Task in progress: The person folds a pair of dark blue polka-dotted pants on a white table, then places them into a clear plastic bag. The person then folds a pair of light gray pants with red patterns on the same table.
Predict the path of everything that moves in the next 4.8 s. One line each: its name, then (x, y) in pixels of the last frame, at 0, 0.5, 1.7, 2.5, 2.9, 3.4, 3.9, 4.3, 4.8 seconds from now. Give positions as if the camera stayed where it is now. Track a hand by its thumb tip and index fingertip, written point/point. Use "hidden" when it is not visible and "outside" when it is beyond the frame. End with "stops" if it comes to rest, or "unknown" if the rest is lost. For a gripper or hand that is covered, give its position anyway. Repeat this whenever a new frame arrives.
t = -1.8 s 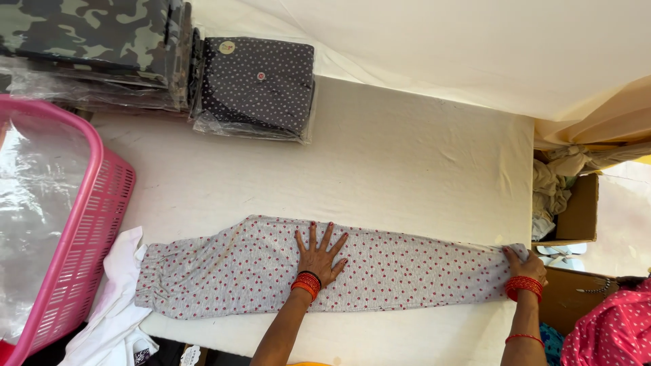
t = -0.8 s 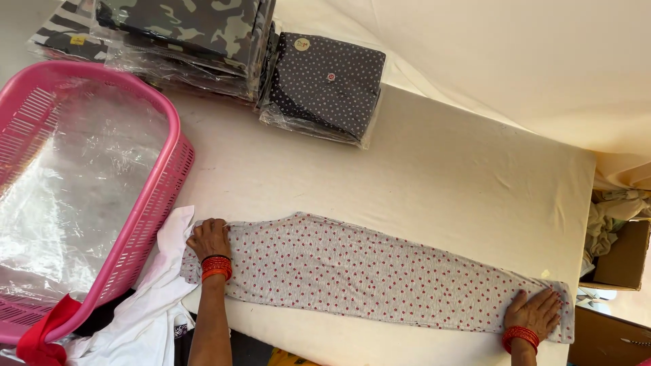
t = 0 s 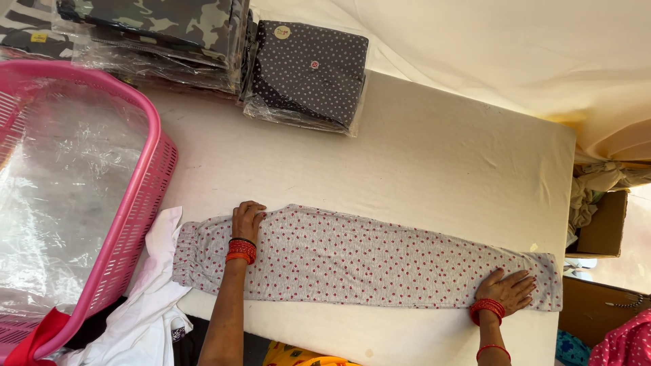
light gray pants with red pattern: (356, 260) (356, 260) (356, 260) (356, 260) (356, 260) (357, 267) (308, 261) (296, 249) (328, 271)
left hand: (258, 214)/(260, 207) (278, 225)/(270, 212) (360, 252)/(364, 230) (337, 249)/(338, 226) (299, 237)/(291, 213) (301, 241)/(292, 219) (298, 236)/(325, 240) (312, 239)/(306, 242) (491, 300)/(486, 290)
right hand: (499, 268)/(528, 270) (499, 269)/(528, 270) (374, 254)/(379, 230) (406, 257)/(418, 235) (538, 275)/(569, 277) (528, 285)/(549, 295) (354, 301)/(359, 278) (303, 343)/(302, 309) (356, 276)/(375, 252)

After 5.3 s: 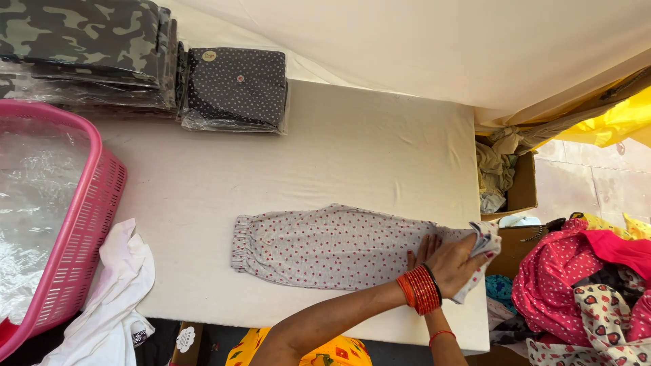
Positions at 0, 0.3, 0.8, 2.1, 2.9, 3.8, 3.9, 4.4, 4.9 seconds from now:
light gray pants with red pattern: (358, 248) (343, 245) (333, 246) stops
left hand: (484, 251)/(476, 249) (334, 219)/(329, 219) (297, 240)/(290, 234) (293, 246)/(294, 236) (294, 228)/(292, 223) (296, 225)/(292, 222) (295, 226)/(292, 221) (337, 266)/(345, 249) (333, 281)/(339, 269)
right hand: (378, 263)/(386, 240) (398, 275)/(404, 254) (395, 285)/(398, 269) (382, 238)/(382, 234) (378, 230)/(386, 219) (294, 271)/(294, 265) (294, 272)/(293, 266) (356, 254)/(352, 239) (362, 214)/(359, 201)

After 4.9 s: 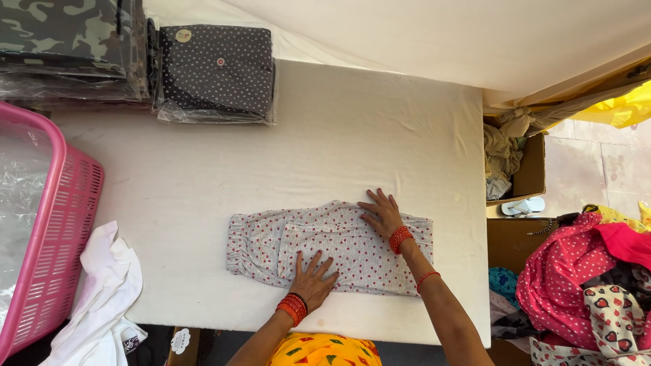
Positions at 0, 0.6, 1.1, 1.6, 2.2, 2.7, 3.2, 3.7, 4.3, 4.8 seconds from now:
left hand: (330, 286)/(337, 274) (357, 298)/(369, 278) (358, 303)/(369, 277) (357, 300)/(366, 276) (345, 276)/(354, 259) (313, 263)/(316, 240) (331, 269)/(340, 245) (389, 294)/(404, 278) (387, 279)/(400, 264) (385, 289)/(398, 274)
right hand: (363, 216)/(360, 202) (356, 221)/(358, 218) (354, 228)/(357, 222) (350, 214)/(352, 212) (333, 217)/(334, 215) (318, 222)/(320, 220) (342, 231)/(338, 219) (393, 216)/(394, 215) (369, 219)/(373, 217) (358, 219)/(364, 214)

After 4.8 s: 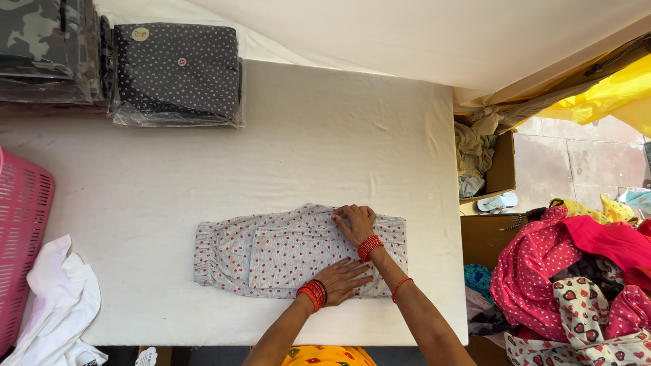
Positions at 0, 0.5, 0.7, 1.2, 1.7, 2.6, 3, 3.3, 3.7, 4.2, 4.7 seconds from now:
left hand: (359, 292)/(372, 277) (358, 305)/(370, 287) (374, 290)/(380, 273) (390, 298)/(403, 283) (381, 310)/(389, 289) (362, 308)/(369, 289) (357, 306)/(372, 283) (353, 309)/(367, 283) (314, 313)/(319, 274) (296, 265)/(298, 256) (289, 243)/(288, 221)
right hand: (331, 222)/(336, 217) (316, 224)/(320, 217) (353, 230)/(350, 219) (393, 217)/(394, 215) (368, 273)/(356, 253) (350, 276)/(336, 257) (321, 203)/(312, 184) (311, 205)/(309, 180) (286, 244)/(272, 226) (290, 232)/(296, 208) (367, 232)/(379, 212)

